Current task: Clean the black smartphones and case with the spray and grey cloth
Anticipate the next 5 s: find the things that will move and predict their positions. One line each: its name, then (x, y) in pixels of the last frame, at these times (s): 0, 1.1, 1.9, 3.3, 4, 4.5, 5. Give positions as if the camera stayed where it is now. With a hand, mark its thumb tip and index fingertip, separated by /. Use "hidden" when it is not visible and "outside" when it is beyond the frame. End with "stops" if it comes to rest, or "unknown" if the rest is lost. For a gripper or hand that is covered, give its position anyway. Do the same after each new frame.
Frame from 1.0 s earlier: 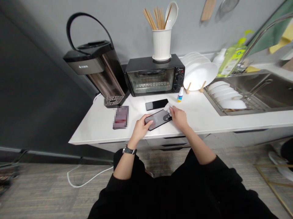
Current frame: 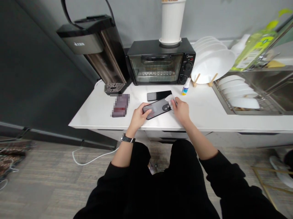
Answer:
left hand: (152, 110)/(150, 105) (152, 111)/(151, 107) (156, 115)/(156, 110) (156, 118)/(157, 112) (156, 117)/(156, 110) stops

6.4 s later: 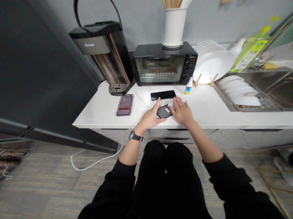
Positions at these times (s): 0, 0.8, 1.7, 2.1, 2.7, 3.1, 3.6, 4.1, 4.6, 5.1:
black translucent phone case: (167, 111) (167, 111) (174, 108) (174, 108) (168, 112) (167, 112) (164, 113) (174, 108) stops
grey cloth: (172, 105) (171, 106) (157, 113) (158, 113) (173, 103) (171, 103) (168, 107) (163, 110) (159, 113) (159, 113)
right hand: (165, 109)/(168, 101) (167, 107)/(170, 98) (161, 112)/(161, 103) (161, 112)/(161, 103) (173, 107)/(177, 98) (171, 107)/(172, 99) (164, 114)/(168, 103) (161, 118)/(164, 104) (158, 122)/(161, 106) (159, 120)/(161, 107)

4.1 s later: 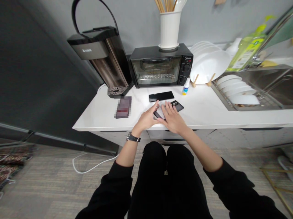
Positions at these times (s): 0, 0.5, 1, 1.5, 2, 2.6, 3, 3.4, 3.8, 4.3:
black translucent phone case: (172, 108) (172, 108) (173, 108) (172, 109) (169, 111) (162, 113) (166, 111) (172, 108) (172, 108) (165, 112)
grey cloth: (161, 111) (158, 114) (157, 113) (157, 115) (165, 108) (166, 107) (172, 106) (159, 114) (159, 112) (166, 110)
right hand: (159, 118)/(162, 104) (156, 122)/(159, 107) (157, 120)/(159, 107) (159, 120)/(160, 107) (163, 115)/(165, 104) (162, 114)/(169, 101) (173, 107)/(175, 97) (163, 115)/(161, 107) (162, 117)/(160, 108) (167, 113)/(167, 104)

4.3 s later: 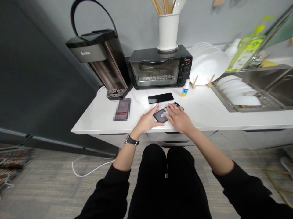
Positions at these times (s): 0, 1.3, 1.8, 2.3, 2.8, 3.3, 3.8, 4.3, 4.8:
black translucent phone case: (165, 114) (165, 114) (169, 112) (164, 114) (166, 113) (165, 112) (168, 114) (170, 113) (165, 99)
black smartphone: (161, 98) (161, 98) (161, 98) (161, 98) (161, 98) (161, 98) (163, 98) (159, 98) (153, 105)
grey cloth: (165, 113) (172, 108) (157, 118) (169, 110) (177, 105) (180, 108) (180, 108) (170, 127) (174, 103)
left hand: (163, 126)/(160, 103) (163, 126)/(160, 103) (164, 126)/(160, 103) (164, 126)/(160, 103) (163, 124)/(160, 104) (156, 112)/(156, 112) (161, 105)/(159, 95) (158, 105)/(153, 93) (153, 111)/(151, 104)
right hand: (167, 116)/(167, 106) (164, 117)/(169, 105) (160, 128)/(160, 112) (165, 120)/(167, 106) (176, 108)/(176, 101) (179, 109)/(175, 105) (183, 112)/(175, 107) (168, 129)/(167, 119) (169, 106)/(166, 99)

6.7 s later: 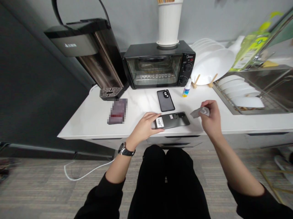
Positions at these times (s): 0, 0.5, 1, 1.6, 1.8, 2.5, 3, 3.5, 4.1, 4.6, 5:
black smartphone: (171, 120) (168, 121) (165, 121) (165, 121) (168, 121) (183, 118) (170, 120) (178, 118) (177, 118) (168, 121) (168, 120)
grey cloth: (200, 112) (178, 116) (171, 120) (170, 121) (177, 115) (162, 120) (184, 115) (167, 122) (159, 121) (176, 115) (178, 119)
left hand: (164, 131)/(163, 114) (161, 130)/(161, 110) stops
right hand: (198, 110)/(200, 106) (179, 124)/(177, 113) (173, 130)/(172, 117) (169, 134)/(172, 118) (170, 125)/(177, 112) (160, 130)/(164, 116) (181, 122)/(187, 112) (168, 133)/(167, 120) (158, 137)/(159, 121) (167, 124)/(175, 110) (175, 130)/(177, 116)

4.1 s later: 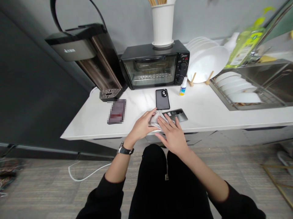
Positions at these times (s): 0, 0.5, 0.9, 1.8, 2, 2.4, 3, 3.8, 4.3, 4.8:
black smartphone: (174, 116) (165, 119) (165, 118) (166, 118) (171, 116) (167, 118) (166, 119) (165, 119) (166, 119) (176, 116)
grey cloth: (157, 119) (173, 114) (175, 117) (180, 111) (154, 122) (180, 113) (177, 114) (175, 112) (178, 113) (166, 119)
right hand: (155, 135)/(156, 120) (164, 122)/(172, 109) (172, 127)/(174, 114) (171, 121)/(180, 108) (150, 135)/(156, 118) (175, 122)/(181, 110) (173, 126)/(176, 113) (167, 123)/(173, 110) (172, 125)/(177, 110) (163, 133)/(167, 117)

